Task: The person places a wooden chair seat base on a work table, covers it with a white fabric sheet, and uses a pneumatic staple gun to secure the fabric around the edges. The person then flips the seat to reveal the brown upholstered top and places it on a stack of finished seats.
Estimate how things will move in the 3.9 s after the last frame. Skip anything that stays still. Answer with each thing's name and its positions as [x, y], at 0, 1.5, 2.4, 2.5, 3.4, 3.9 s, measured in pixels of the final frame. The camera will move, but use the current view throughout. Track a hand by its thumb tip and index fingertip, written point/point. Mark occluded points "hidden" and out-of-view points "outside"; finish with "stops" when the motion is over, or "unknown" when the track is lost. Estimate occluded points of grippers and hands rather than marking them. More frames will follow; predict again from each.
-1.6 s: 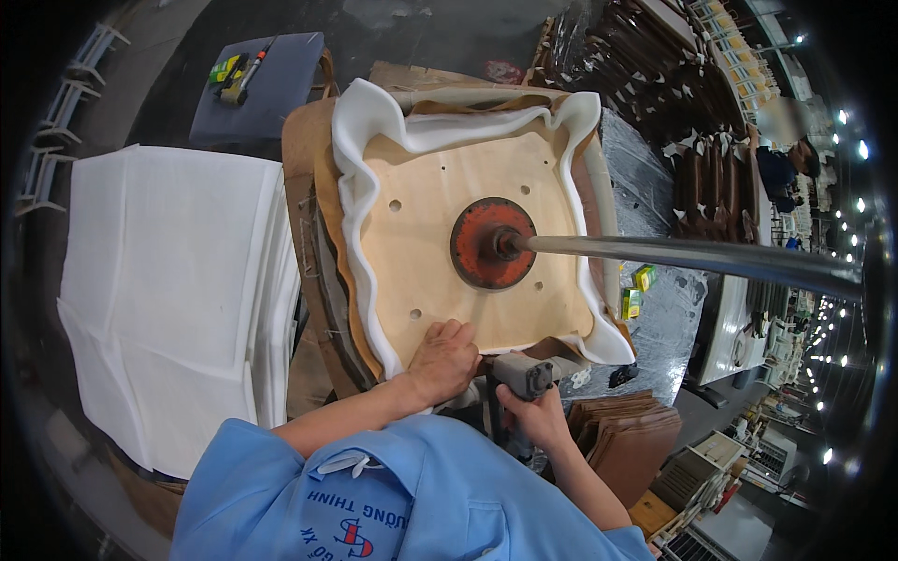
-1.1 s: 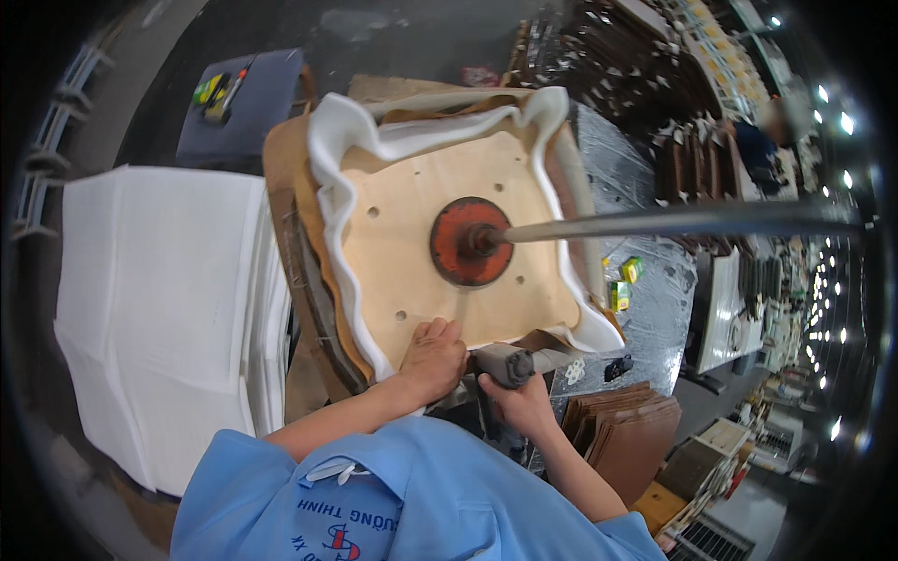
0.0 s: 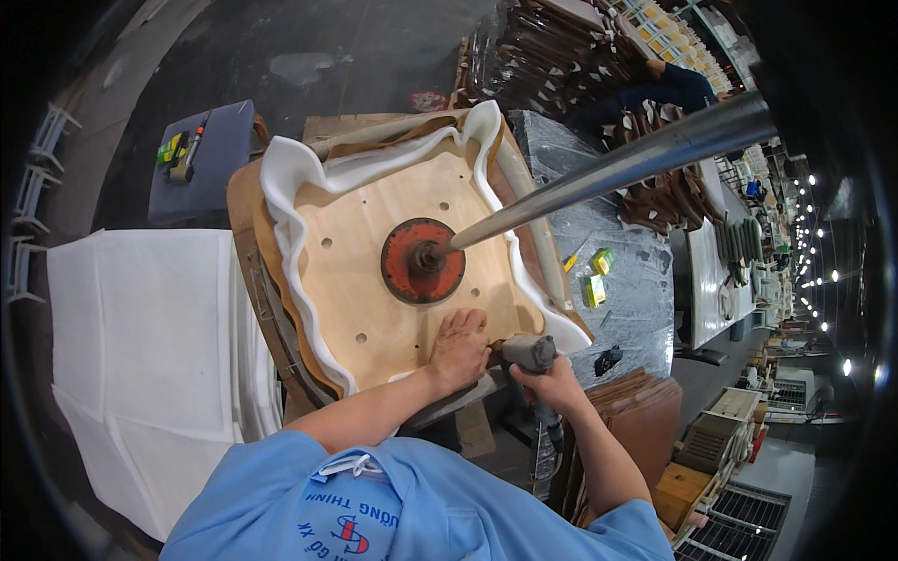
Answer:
grey pneumatic staple gun: [528, 360] [514, 363] [505, 362] [503, 362] [496, 372] [493, 373]
left hand: [489, 351]/[485, 341] [479, 356]/[472, 348] [471, 360]/[463, 352] [466, 361]/[459, 353] [451, 362]/[447, 353] [440, 358]/[442, 351]
right hand: [511, 368]/[514, 364] [496, 376]/[499, 362] [486, 375]/[490, 363] [486, 373]/[490, 361] [476, 384]/[481, 369] [472, 381]/[479, 374]

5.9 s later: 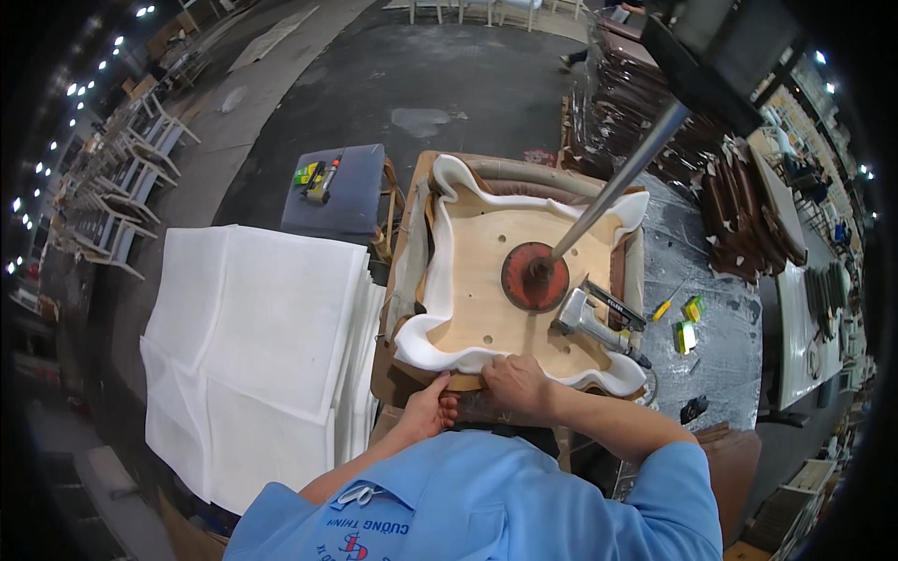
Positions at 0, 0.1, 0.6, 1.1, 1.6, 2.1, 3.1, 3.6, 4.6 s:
grey pneumatic staple gun: [593, 317] [593, 317] [593, 317] [593, 317] [593, 317] [593, 317] [586, 304] [591, 311] [599, 396]
left hand: [443, 371]/[455, 394] [454, 366]/[468, 390] [460, 359]/[469, 398] [510, 375]/[524, 409] [498, 371]/[510, 403] [537, 374]/[555, 395] [559, 394]/[553, 398] [554, 388]/[551, 380] [558, 376]/[550, 368]
right hand: [486, 387]/[493, 376] [501, 378]/[505, 376] [504, 390]/[504, 385] [549, 393]/[551, 385] [548, 398]/[553, 391] [575, 387]/[578, 381] [577, 334]/[586, 309] [574, 332]/[582, 304] [579, 399]/[585, 394]

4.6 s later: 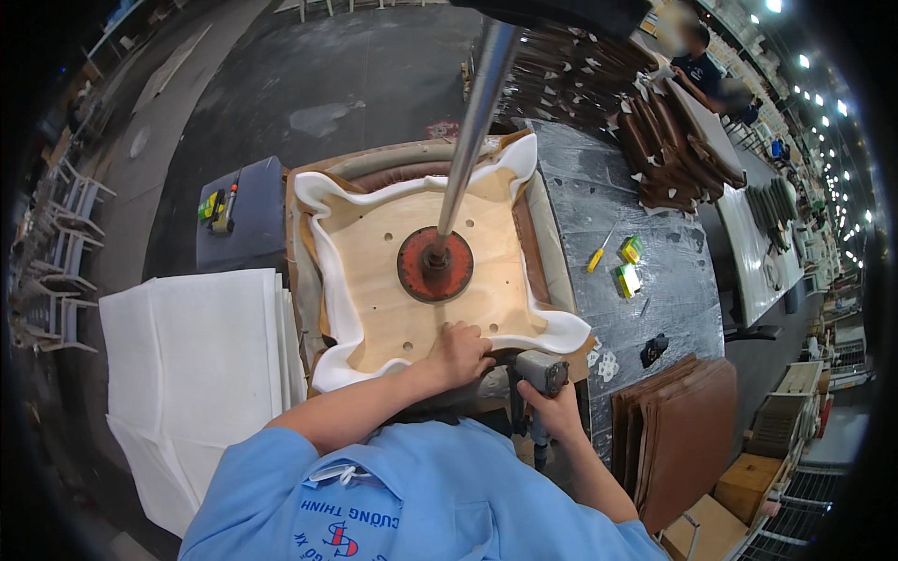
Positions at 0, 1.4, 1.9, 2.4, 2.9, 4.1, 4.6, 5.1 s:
grey pneumatic staple gun: [537, 379] [517, 344] [513, 342] [523, 377] [530, 361] [481, 358] [480, 351] [479, 347]
left hand: [492, 362]/[481, 355] [493, 347]/[486, 346] [493, 345]/[486, 346] [465, 317]/[458, 318] [448, 377]/[437, 365] [458, 354]/[446, 353] [457, 356]/[449, 354] [459, 353]/[453, 355]
right hand: [518, 384]/[525, 375] [507, 354]/[514, 349] [504, 352]/[510, 349] [503, 385]/[521, 359] [509, 368]/[526, 336] [471, 375]/[481, 366] [470, 366]/[479, 361] [469, 363]/[477, 360]

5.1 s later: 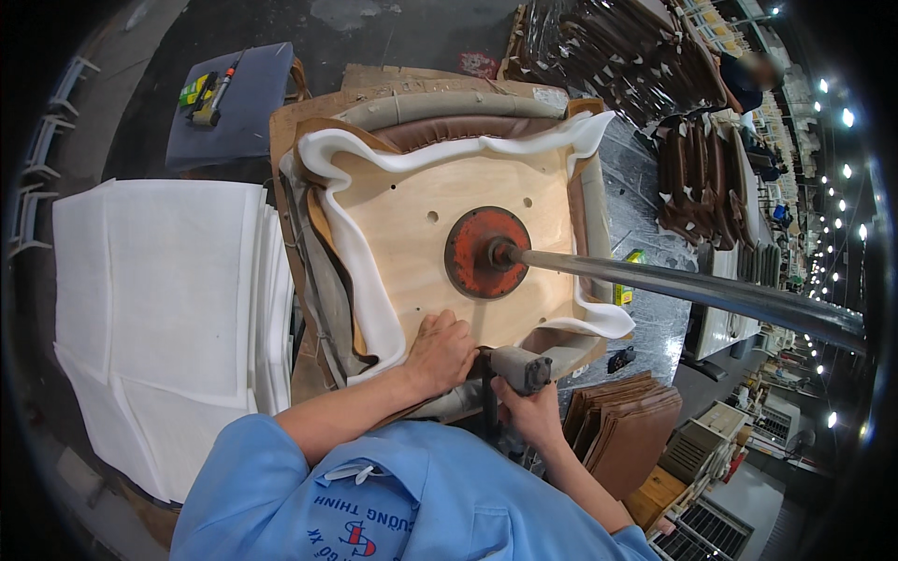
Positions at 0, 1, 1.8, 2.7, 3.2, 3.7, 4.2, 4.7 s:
grey pneumatic staple gun: [515, 376] [560, 404] [564, 361] [558, 351] [562, 355] [560, 350] [552, 357] [562, 358]
left hand: [475, 355]/[467, 354] [500, 355]/[492, 338] [517, 345]/[511, 340] [522, 341]/[516, 337] [520, 341]/[514, 338] [515, 346]/[508, 339] stops
right hand: [493, 380]/[496, 372] [540, 410]/[549, 388] [542, 370]/[547, 357] [539, 363]/[543, 350] [542, 365]/[545, 350] [540, 361]/[544, 342] [533, 366]/[537, 349] [540, 370]/[545, 358]

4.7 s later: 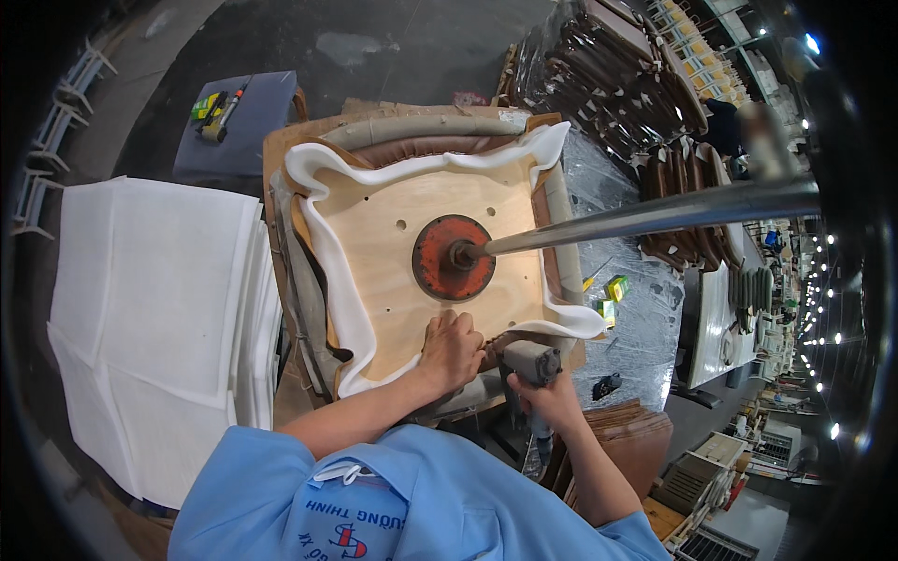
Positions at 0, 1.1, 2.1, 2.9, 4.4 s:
grey pneumatic staple gun: [530, 367] [510, 378] [504, 382] [506, 383] [492, 380]
left hand: [482, 355]/[475, 349] [475, 354]/[470, 350] [469, 355]/[467, 352] [469, 351]/[469, 347] [459, 348]/[458, 343]
right hand: [507, 378]/[514, 369] [489, 387]/[497, 377] [481, 389]/[491, 374] [482, 390]/[492, 378] [469, 383]/[476, 375]

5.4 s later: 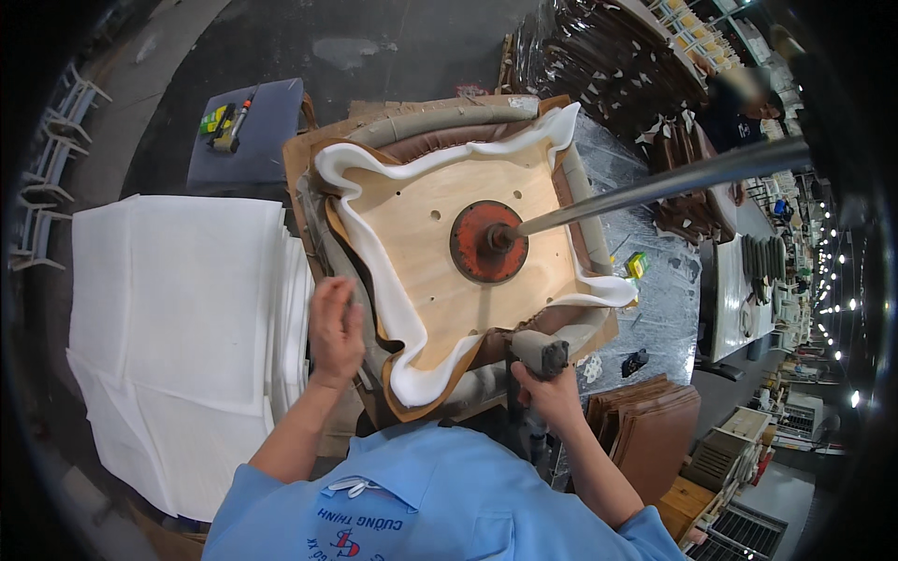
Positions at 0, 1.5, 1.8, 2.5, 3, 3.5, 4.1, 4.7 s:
grey pneumatic staple gun: [537, 360] [542, 411] [549, 405] [550, 385] [552, 358] [552, 361] [551, 354] [564, 370]
wooden chair seat with white padding and brown cover: [470, 250] [499, 271] [489, 261] [473, 255] [480, 250] stops
left hand: [355, 306]/[351, 283] [460, 374]/[463, 359] [503, 376]/[494, 365] [506, 357]/[495, 351] [514, 355]/[506, 344] [517, 350]/[509, 347] [520, 347]/[512, 345] [503, 352]/[483, 348]
right hand: [512, 365]/[518, 360] [523, 416]/[541, 389] [530, 408]/[554, 383] [538, 396]/[542, 388] [535, 359]/[538, 361] [535, 362]/[538, 365] [535, 355]/[538, 361] [542, 373]/[553, 360]

